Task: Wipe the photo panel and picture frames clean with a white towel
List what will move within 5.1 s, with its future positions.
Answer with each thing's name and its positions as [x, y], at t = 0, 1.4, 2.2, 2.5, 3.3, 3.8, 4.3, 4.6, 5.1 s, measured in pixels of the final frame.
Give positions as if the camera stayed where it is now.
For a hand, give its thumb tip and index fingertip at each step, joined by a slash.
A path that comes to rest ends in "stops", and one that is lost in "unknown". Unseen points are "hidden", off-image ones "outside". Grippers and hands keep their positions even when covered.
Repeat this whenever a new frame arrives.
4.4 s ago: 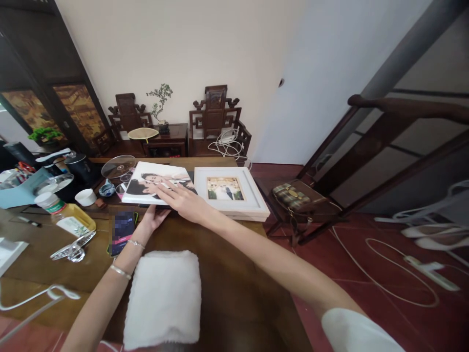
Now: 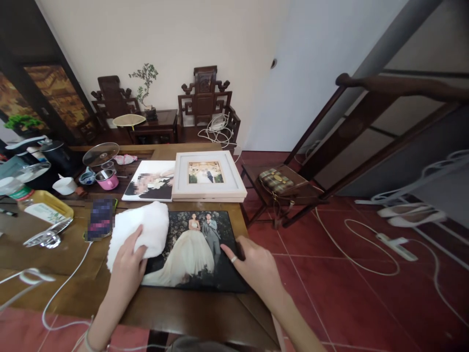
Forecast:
folded white towel: [139, 235] [144, 222] [151, 288] [150, 227] [167, 274] [168, 227] [185, 264] [180, 225] [195, 278]
left hand: [140, 254]/[145, 257] [149, 238]/[160, 234] [143, 322]/[147, 345] [153, 245]/[160, 243] [164, 308]/[168, 324] [177, 248]/[183, 249] [188, 298]/[195, 305] [189, 244]/[196, 241] [210, 314]/[208, 310]
right hand: [225, 245]/[232, 243] [219, 251]/[219, 234] [215, 258]/[214, 231] [215, 260]/[212, 231] [219, 255]/[214, 233] [221, 250]/[221, 224] [223, 249]/[218, 227] stops

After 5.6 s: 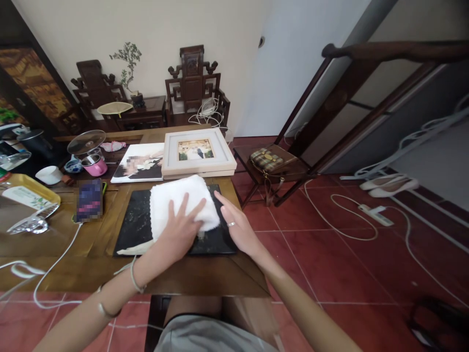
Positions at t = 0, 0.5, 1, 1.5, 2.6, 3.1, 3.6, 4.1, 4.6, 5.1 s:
folded white towel: [183, 206] [180, 247] [197, 193] [145, 202] [132, 219] [135, 206] [124, 250] [135, 195] [141, 258] [145, 192]
left hand: [192, 230]/[203, 227] [182, 272]/[194, 278] [198, 207]/[219, 206] [145, 222]/[159, 222] [128, 242]/[137, 245] [137, 221]/[147, 222] [121, 278]/[136, 275] [146, 213]/[149, 210] [145, 288]/[154, 293] [158, 210]/[159, 210]
right hand: [221, 210]/[213, 193] [212, 216]/[200, 203] [209, 219]/[200, 206] stops

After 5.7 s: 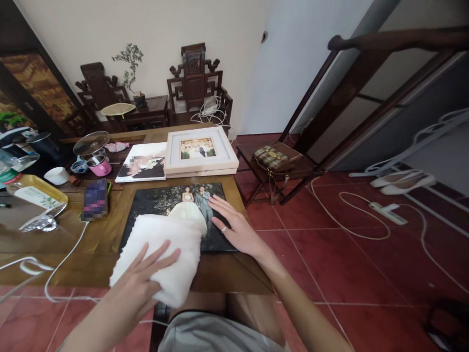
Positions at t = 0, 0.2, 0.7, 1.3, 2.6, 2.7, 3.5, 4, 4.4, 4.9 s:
folded white towel: [160, 256] [162, 231] [168, 201] [176, 223] [171, 201] [171, 196] [170, 245] [195, 189] [173, 194] [176, 242]
left hand: [156, 286]/[152, 307] [164, 257]/[166, 268] [178, 221]/[183, 220] [181, 248]/[187, 251] [180, 220]/[188, 219] [181, 212]/[187, 210] [177, 272]/[184, 278] [210, 203]/[213, 202] [182, 212]/[189, 212] [183, 268]/[188, 272]

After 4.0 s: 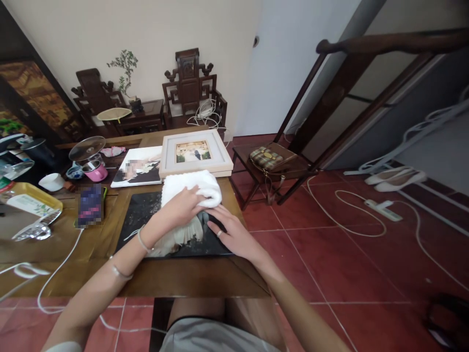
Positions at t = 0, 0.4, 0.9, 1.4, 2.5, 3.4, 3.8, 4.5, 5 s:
folded white towel: [190, 193] [169, 198] [172, 247] [172, 192] [161, 197] [165, 219] [159, 198] [165, 230] [158, 199]
left hand: [205, 207]/[208, 205] [177, 216]/[185, 216] [179, 273]/[184, 278] [185, 207]/[190, 205] [174, 214]/[180, 213] [169, 242]/[182, 244] [170, 217]/[176, 216] [169, 256]/[174, 264] [169, 218]/[175, 217]

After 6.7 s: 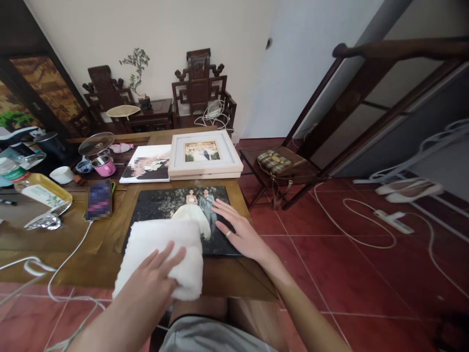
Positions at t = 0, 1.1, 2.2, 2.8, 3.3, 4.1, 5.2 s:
folded white towel: [161, 258] [160, 234] [143, 218] [140, 215] [140, 209] [155, 206] [171, 205]
left hand: [172, 288]/[173, 293] [164, 259]/[164, 272] [150, 242]/[149, 250] [141, 237]/[145, 235] [148, 227]/[152, 232] [158, 224]/[167, 226] [178, 226]/[189, 226]

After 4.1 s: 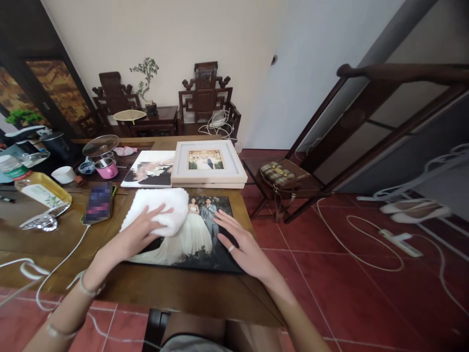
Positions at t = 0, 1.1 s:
folded white towel: [156, 212] [173, 213]
left hand: [158, 232]/[167, 235] [179, 235]/[190, 236]

